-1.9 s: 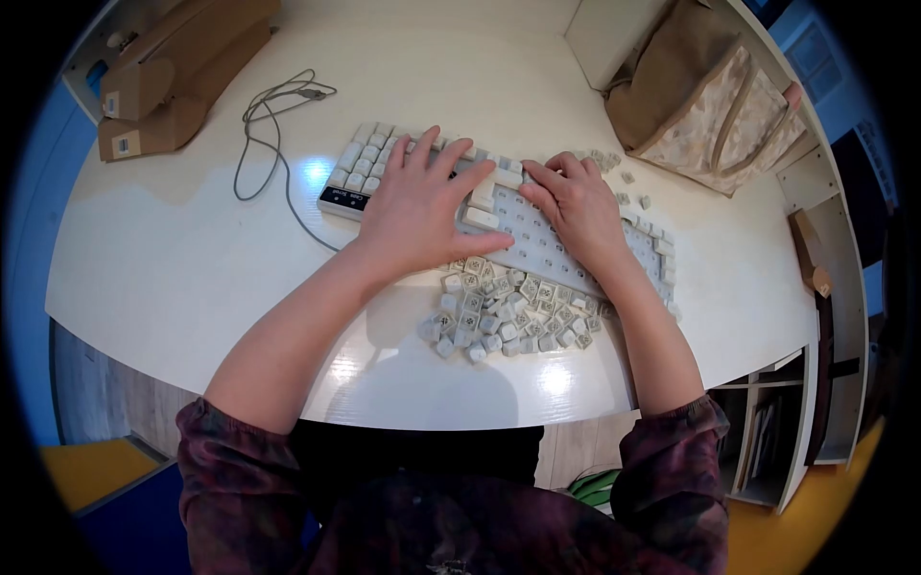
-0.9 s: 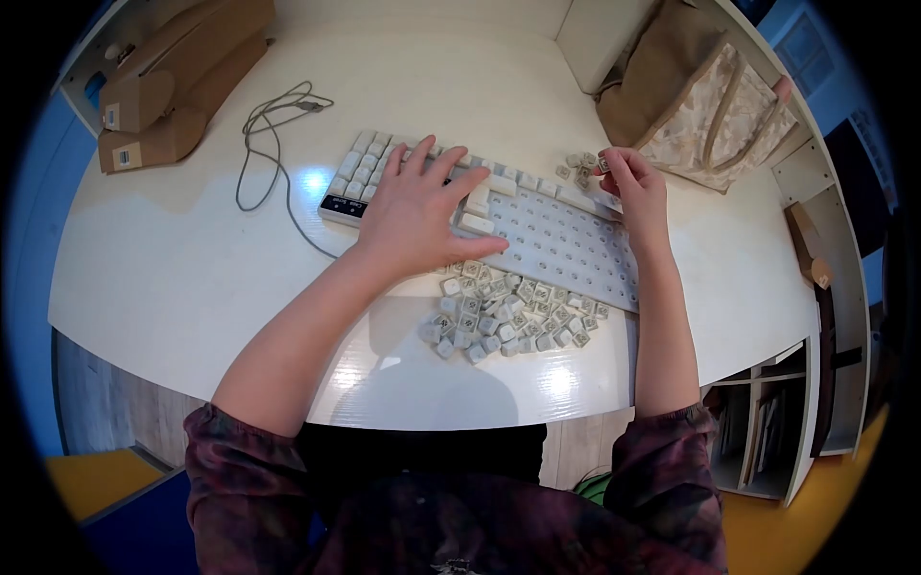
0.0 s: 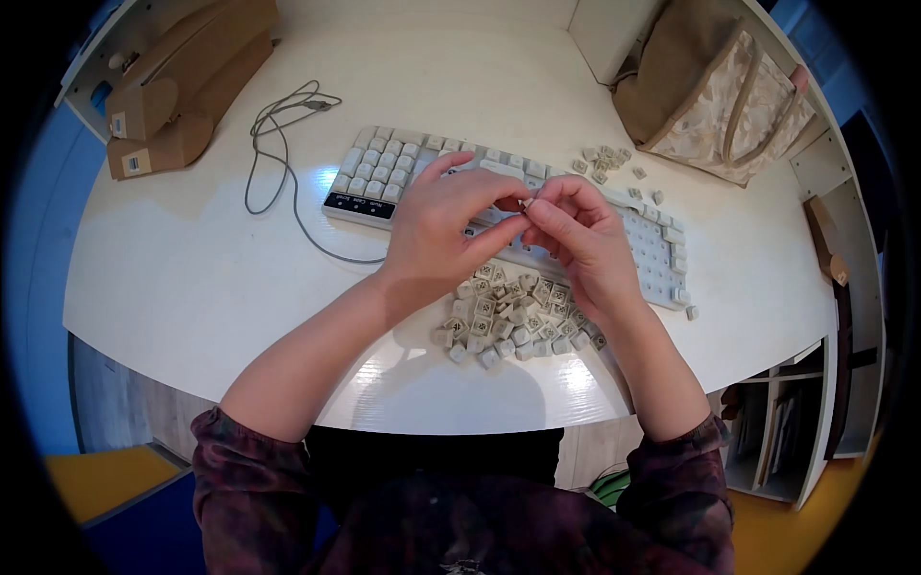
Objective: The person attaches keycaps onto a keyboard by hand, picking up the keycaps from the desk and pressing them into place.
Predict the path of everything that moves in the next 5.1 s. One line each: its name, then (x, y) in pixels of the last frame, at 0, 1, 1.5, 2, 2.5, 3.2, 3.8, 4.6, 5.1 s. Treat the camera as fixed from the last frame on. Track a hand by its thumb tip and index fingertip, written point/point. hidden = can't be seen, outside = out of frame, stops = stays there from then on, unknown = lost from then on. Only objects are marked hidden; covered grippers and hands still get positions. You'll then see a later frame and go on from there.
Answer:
white keycap: (524, 206) (526, 210) (574, 164) (533, 175) (536, 176) (546, 175) (540, 178) stops
left hand: (515, 225)/(518, 198) (508, 222)/(517, 196) (482, 241)/(487, 177) (490, 251)/(491, 174) (530, 250)/(534, 171) (542, 237)/(532, 176) (533, 230)/(533, 175) (526, 224)/(528, 182) (527, 226)/(528, 180)
right hand: (537, 207)/(536, 200) (532, 226)/(535, 198) (570, 175)/(575, 161) (538, 188)/(544, 171) (537, 187)/(542, 176) (546, 188)/(548, 169) (545, 191)/(544, 174) (539, 185)/(540, 177) (548, 187)/(544, 178)

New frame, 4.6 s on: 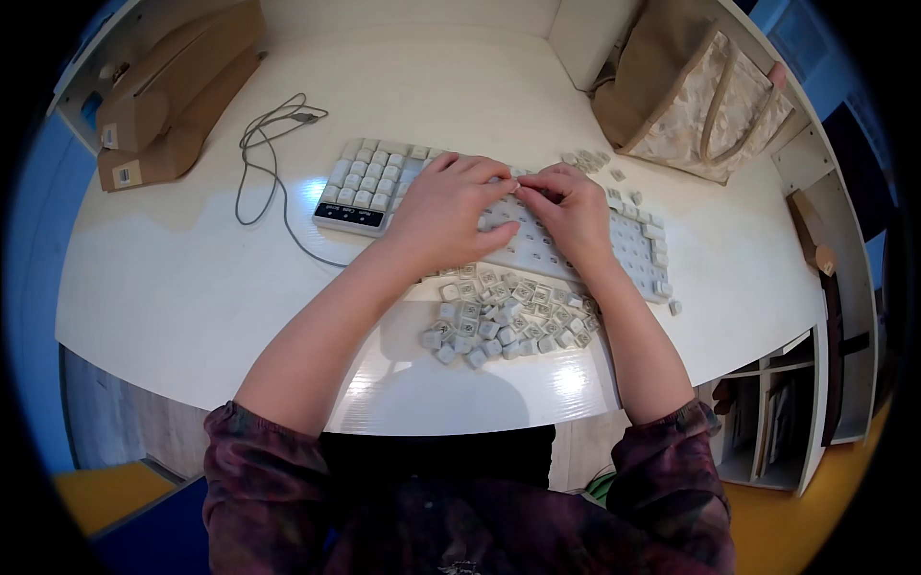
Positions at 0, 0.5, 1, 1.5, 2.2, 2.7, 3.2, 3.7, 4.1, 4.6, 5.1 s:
white keycap: hidden hidden hidden (578, 177) (533, 185) (535, 198) (543, 190) (524, 200) stops
right hand: (520, 191)/(521, 183) (529, 192)/(524, 184) (583, 175)/(587, 169) (581, 174)/(585, 172) (538, 196)/(535, 177) (543, 210)/(538, 181) (543, 192)/(539, 181) (538, 197)/(526, 183) (525, 210)/(524, 189) (529, 211)/(530, 188) (532, 211)/(534, 187)

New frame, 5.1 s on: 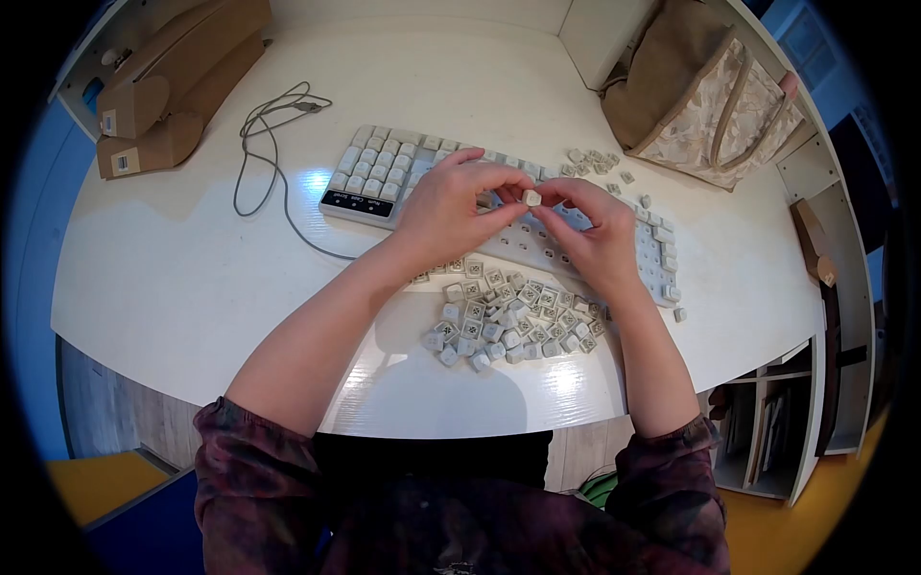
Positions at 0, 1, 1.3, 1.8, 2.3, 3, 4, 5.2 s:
white keycap: (531, 197) (548, 198) (562, 182) (547, 191) (541, 191) (541, 192) (544, 196) hidden
left hand: (516, 211)/(524, 187) (520, 224)/(527, 192) (516, 225)/(521, 196) (515, 233)/(535, 195) stops
right hand: (541, 210)/(544, 187) (548, 208)/(557, 189) (562, 194)/(568, 179) (543, 200)/(550, 192) (545, 198)/(550, 191) (547, 199)/(548, 190) (561, 224)/(556, 193) (558, 221)/(549, 187)

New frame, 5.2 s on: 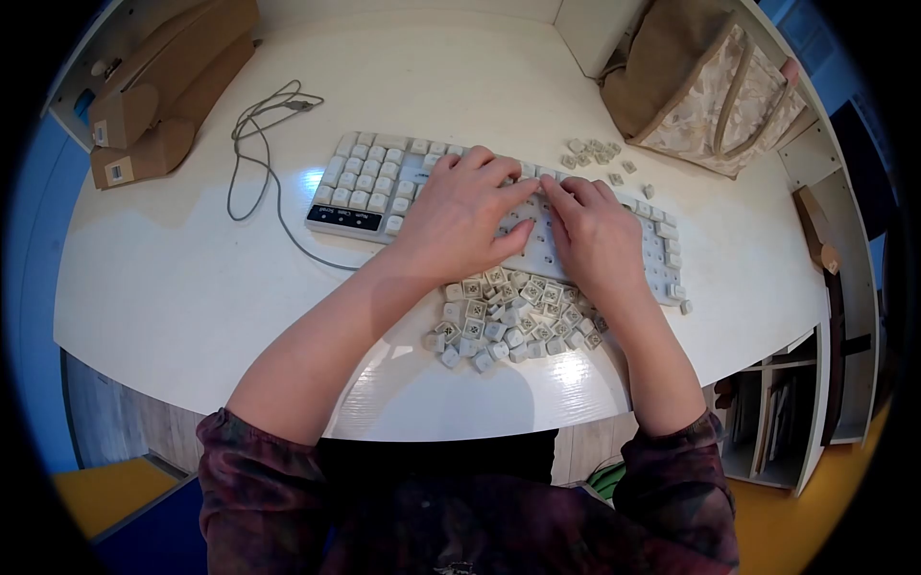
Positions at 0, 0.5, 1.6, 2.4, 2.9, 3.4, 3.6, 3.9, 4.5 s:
white keycap: hidden hidden (631, 176) (631, 176) (644, 170) (595, 195) stops
left hand: (522, 228)/(530, 187) (523, 225)/(537, 187) (522, 226)/(534, 187) (522, 224)/(534, 188) (522, 226)/(532, 188) (560, 210)/(553, 187) (566, 200)/(563, 191) (564, 196)/(566, 196) (560, 192)/(568, 197)
right hand: (560, 215)/(550, 180) (557, 214)/(550, 183) (552, 199)/(549, 185) (641, 170)/(642, 161) (639, 163)/(638, 150) (567, 207)/(569, 156) (566, 208)/(569, 156) (567, 206)/(573, 157) (565, 206)/(576, 159)

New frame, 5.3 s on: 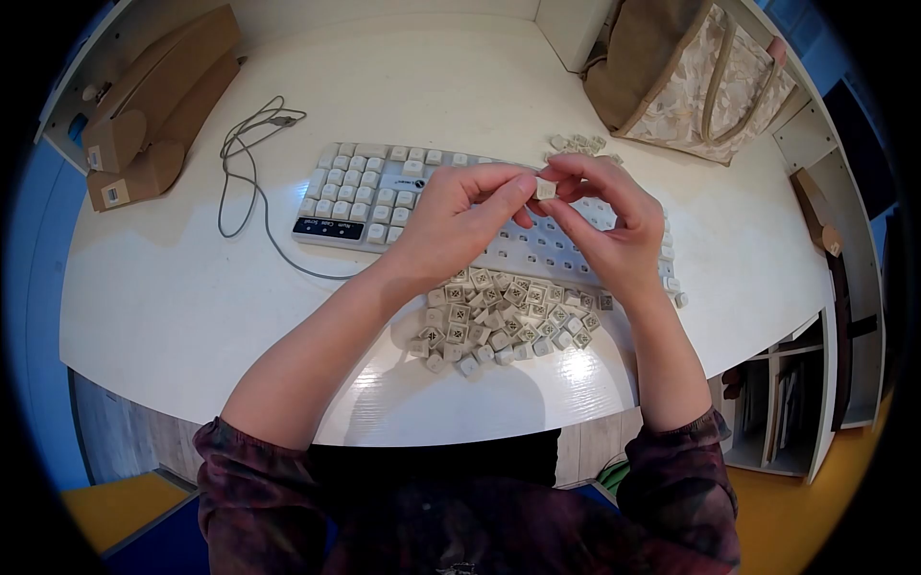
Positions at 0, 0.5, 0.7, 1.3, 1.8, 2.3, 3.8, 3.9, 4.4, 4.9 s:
left hand: (529, 185)/(541, 189) (533, 185)/(548, 202) (535, 189)/(554, 205) (531, 196)/(549, 208) (522, 235)/(534, 193) (530, 240)/(535, 190) (533, 235)/(530, 176) (533, 237)/(533, 180) stops
right hand: (547, 201)/(552, 162) (542, 208)/(551, 171) (536, 216)/(543, 181) (544, 219)/(543, 188) (551, 198)/(555, 179) (544, 196)/(545, 182) (547, 194)/(549, 182) (547, 195)/(549, 182) (555, 200)/(546, 184) (555, 211)/(546, 195)

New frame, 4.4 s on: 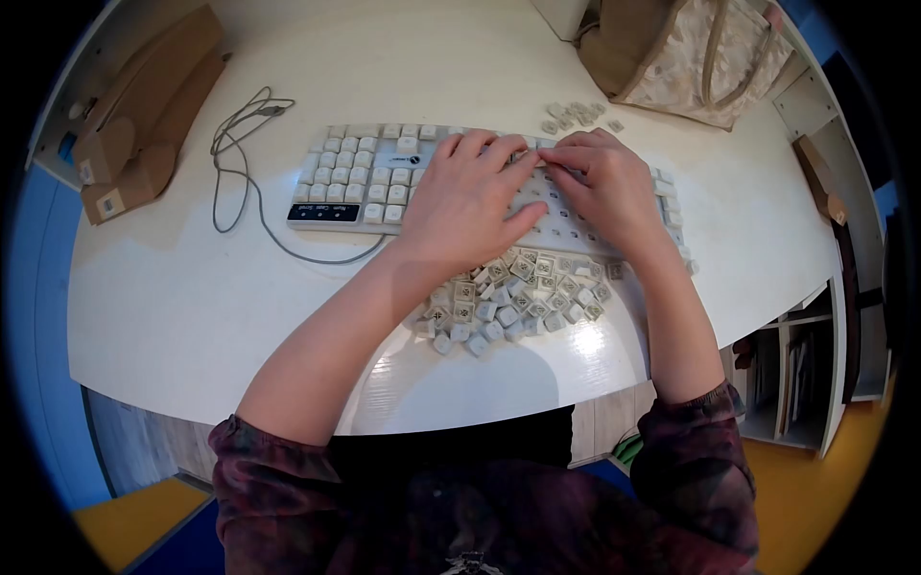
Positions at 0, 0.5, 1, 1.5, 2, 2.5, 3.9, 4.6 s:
white keycap: hidden hidden hidden hidden (552, 127) (552, 127) (551, 126) (556, 152)
right hand: (556, 168)/(546, 152) (557, 180)/(546, 164) (560, 184)/(547, 162) (559, 180)/(550, 165) (547, 159)/(550, 155) (545, 164)/(549, 157) (556, 131)/(558, 125) (555, 165)/(563, 148)

